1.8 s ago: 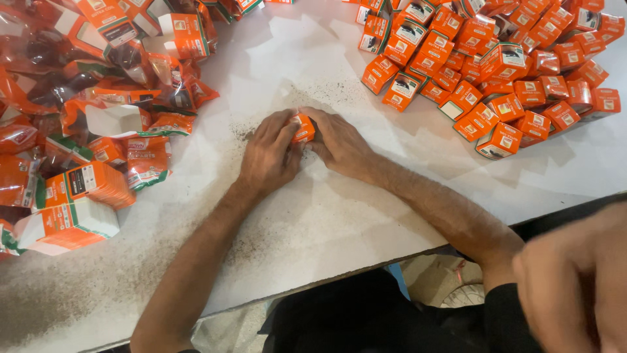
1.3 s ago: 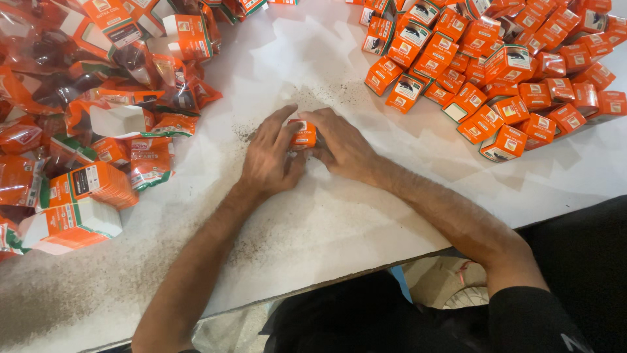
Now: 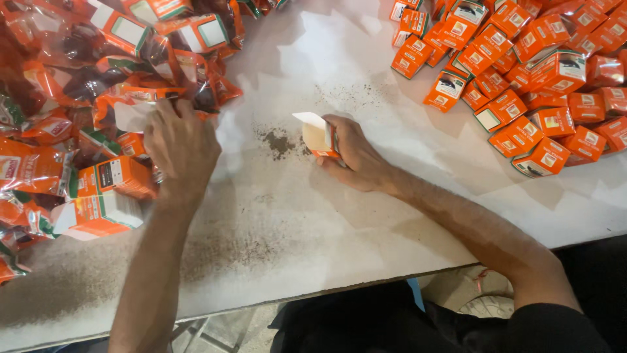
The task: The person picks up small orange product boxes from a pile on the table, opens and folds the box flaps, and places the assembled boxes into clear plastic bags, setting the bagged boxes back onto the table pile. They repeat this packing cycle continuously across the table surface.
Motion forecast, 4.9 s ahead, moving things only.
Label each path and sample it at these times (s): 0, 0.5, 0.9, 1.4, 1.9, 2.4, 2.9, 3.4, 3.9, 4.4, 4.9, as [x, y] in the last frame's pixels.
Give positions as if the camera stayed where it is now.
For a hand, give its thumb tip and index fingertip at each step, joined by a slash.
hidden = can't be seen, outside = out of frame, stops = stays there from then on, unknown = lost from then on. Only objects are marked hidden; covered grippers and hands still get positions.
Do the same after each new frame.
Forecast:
small orange box: [319, 136] [336, 137] [344, 147] [329, 136] [329, 140] [341, 145] [338, 145] [420, 74] stops
small orange box: [194, 34] [194, 34] [194, 34] [194, 34] [194, 34] [194, 34] [194, 34] [225, 31] [346, 119] [333, 150] [323, 137]
orange and clear plastic pouch: [203, 118] [262, 129] [333, 140] [318, 140] [319, 153] hidden hidden hidden hidden hidden hidden
orange and clear plastic pouch: hidden [289, 85] [289, 85] [289, 85] [289, 85] [289, 85] [289, 85] [289, 85] [277, 73] [326, 140] [324, 140]
left hand: [208, 117]/[194, 108] [271, 146]/[261, 134] [334, 159]/[333, 142] [321, 142]/[312, 121] [309, 139]/[313, 140] [327, 169]/[326, 144] [329, 171]/[322, 159] [197, 31]/[206, 19] [297, 92]/[285, 71] [322, 150]/[325, 140] [319, 136]/[311, 129]
right hand: [323, 162]/[323, 121] [332, 165]/[339, 129] [334, 164]/[334, 136] [328, 169]/[332, 130] [333, 168]/[326, 140] [334, 165]/[339, 137] [329, 165]/[331, 138] [344, 129]/[358, 85] [341, 140]/[354, 101] [331, 164]/[325, 134] [324, 167]/[325, 130]

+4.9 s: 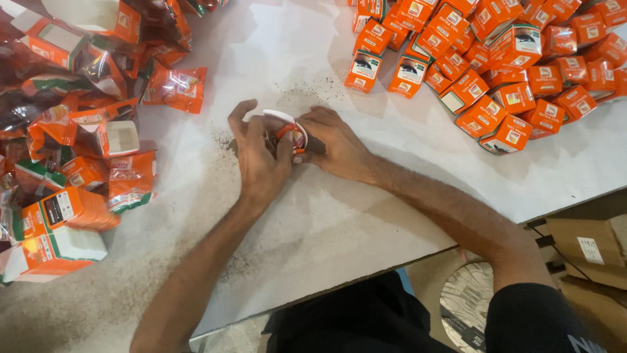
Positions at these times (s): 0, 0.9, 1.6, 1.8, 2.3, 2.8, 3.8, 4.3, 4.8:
small orange box: [289, 135] [286, 139] [292, 141] [305, 108] [356, 61] stops
small orange box: [103, 19] [103, 19] [103, 19] [103, 19] [288, 110] [288, 129] [281, 130] [280, 131] [287, 139]
small orange box: hidden hidden hidden hidden hidden [247, 82] [280, 59] stops
orange and clear plastic pouch: [176, 87] [176, 87] [176, 87] [176, 87] [176, 87] [225, 96] [282, 129] [281, 136] hidden
left hand: [285, 135]/[275, 128] [276, 134]/[275, 113] [294, 163]/[287, 150] [267, 139]/[263, 123] [262, 129]/[283, 109] [219, 120]/[218, 104] [283, 130]/[288, 121] [264, 126]/[276, 126] [292, 159]/[286, 137]
right hand: [294, 166]/[291, 127] [301, 159]/[289, 132] [299, 162]/[288, 117] [313, 121]/[300, 85] [296, 139]/[305, 85] [295, 152]/[295, 111] [294, 161]/[293, 114] [306, 152]/[285, 123] [303, 150]/[302, 125]

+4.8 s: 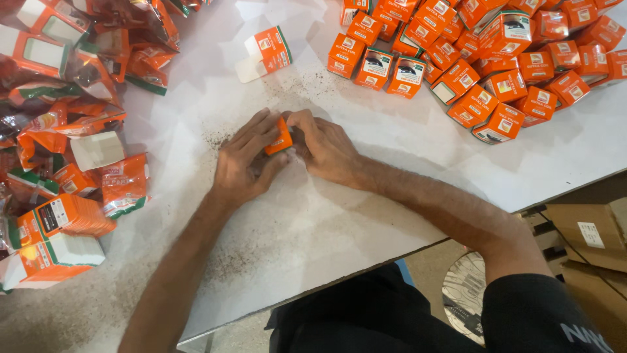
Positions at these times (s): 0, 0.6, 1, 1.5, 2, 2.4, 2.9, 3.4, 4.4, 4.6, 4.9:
small orange box: [278, 136] [278, 133] outside hidden hidden hidden hidden hidden hidden hidden hidden
small orange box: [265, 54] [265, 54] [255, 20] [279, 121] [281, 128] [278, 126] [273, 126] [270, 126] [281, 129] stops
orange and clear plastic pouch: [148, 68] [148, 68] [148, 68] [139, 59] [205, 103] [253, 144] [274, 129] hidden hidden hidden hidden
left hand: [285, 157]/[278, 134] [277, 158]/[277, 139] [260, 39]/outside [173, 63]/[133, 32] [204, 123]/[202, 103] [250, 144]/[246, 145] [273, 132]/[270, 127] [262, 117]/[266, 118] [277, 141]/[274, 130] stops
right hand: [296, 146]/[294, 122] [291, 148]/[276, 111] [303, 106]/[319, 53] [286, 143]/[288, 102] [286, 152]/[281, 110] [287, 153]/[281, 113] [288, 153]/[274, 115] [283, 155]/[276, 119] [284, 148]/[292, 122] [284, 148]/[291, 121] [283, 150]/[282, 109]

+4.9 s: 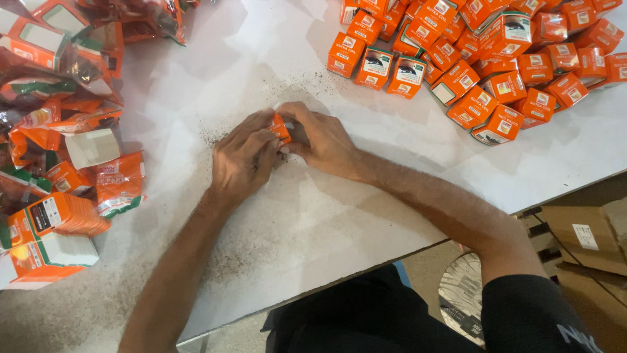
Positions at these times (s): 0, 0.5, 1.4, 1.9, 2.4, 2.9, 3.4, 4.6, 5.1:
small orange box: [279, 128] [278, 124] [319, 72] [319, 72] [319, 72] [319, 72] [319, 72] hidden hidden
small orange box: [92, 148] [92, 148] [257, 144] [260, 126] [262, 136] [259, 136] [264, 140] [317, 67] [345, 51]
orange and clear plastic pouch: [120, 184] [120, 184] [145, 159] [267, 148] [267, 143] [262, 139] hidden hidden hidden
left hand: [273, 139]/[272, 133] [271, 161]/[273, 138] [153, 163]/[123, 140] [278, 159]/[265, 143] [259, 144]/[261, 129] [264, 131]/[263, 123] [263, 137]/[260, 120] [235, 137]/[232, 123] unknown
right hand: [282, 150]/[281, 108] [286, 145]/[269, 101] [267, 167]/[258, 122] [287, 160]/[270, 124] [283, 166]/[269, 126] [279, 166]/[270, 125] [283, 162]/[274, 137] [312, 82]/[325, 44] [298, 111]/[304, 66]

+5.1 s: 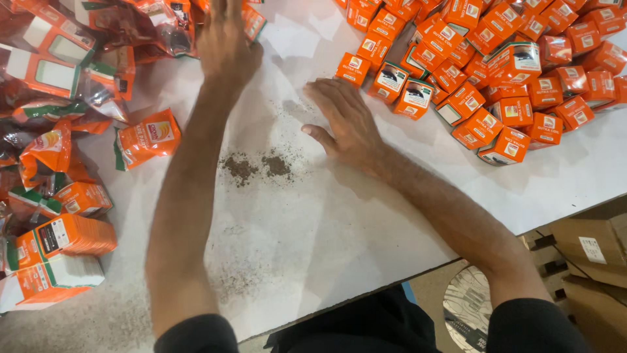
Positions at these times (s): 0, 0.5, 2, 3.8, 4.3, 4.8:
small orange box: hidden [267, 151] [269, 147] [374, 13] [374, 13] hidden
small orange box: hidden hidden hidden [253, 21] [293, 110] [289, 156]
orange and clear plastic pouch: [148, 138] [158, 127] [265, 153] hidden hidden hidden
orange and clear plastic pouch: hidden hidden hidden hidden [178, 19] [274, 160]
right hand: [304, 129]/[310, 87] [278, 176]/[273, 131] [286, 172]/[277, 136] [294, 135]/[315, 82] [289, 135]/[295, 91] [284, 173]/[272, 134]

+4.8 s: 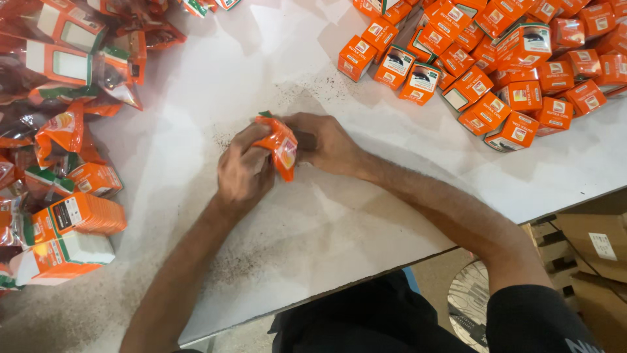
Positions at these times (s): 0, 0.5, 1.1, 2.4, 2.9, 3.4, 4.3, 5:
small orange box: [294, 142] [273, 133] [273, 133] [277, 132] [336, 12] stops
small orange box: hidden hidden hidden hidden hidden [297, 88] [269, 128] [270, 137]
left hand: [275, 147]/[264, 139] [271, 141]/[260, 120] [262, 137]/[274, 123] [277, 142]/[271, 126] unknown
right hand: [289, 159]/[277, 120] [289, 158]/[280, 118] [297, 150]/[276, 122] [294, 141]/[289, 126] [302, 113]/[323, 53] [296, 116]/[302, 68] [288, 158]/[276, 124] [289, 157]/[274, 131]

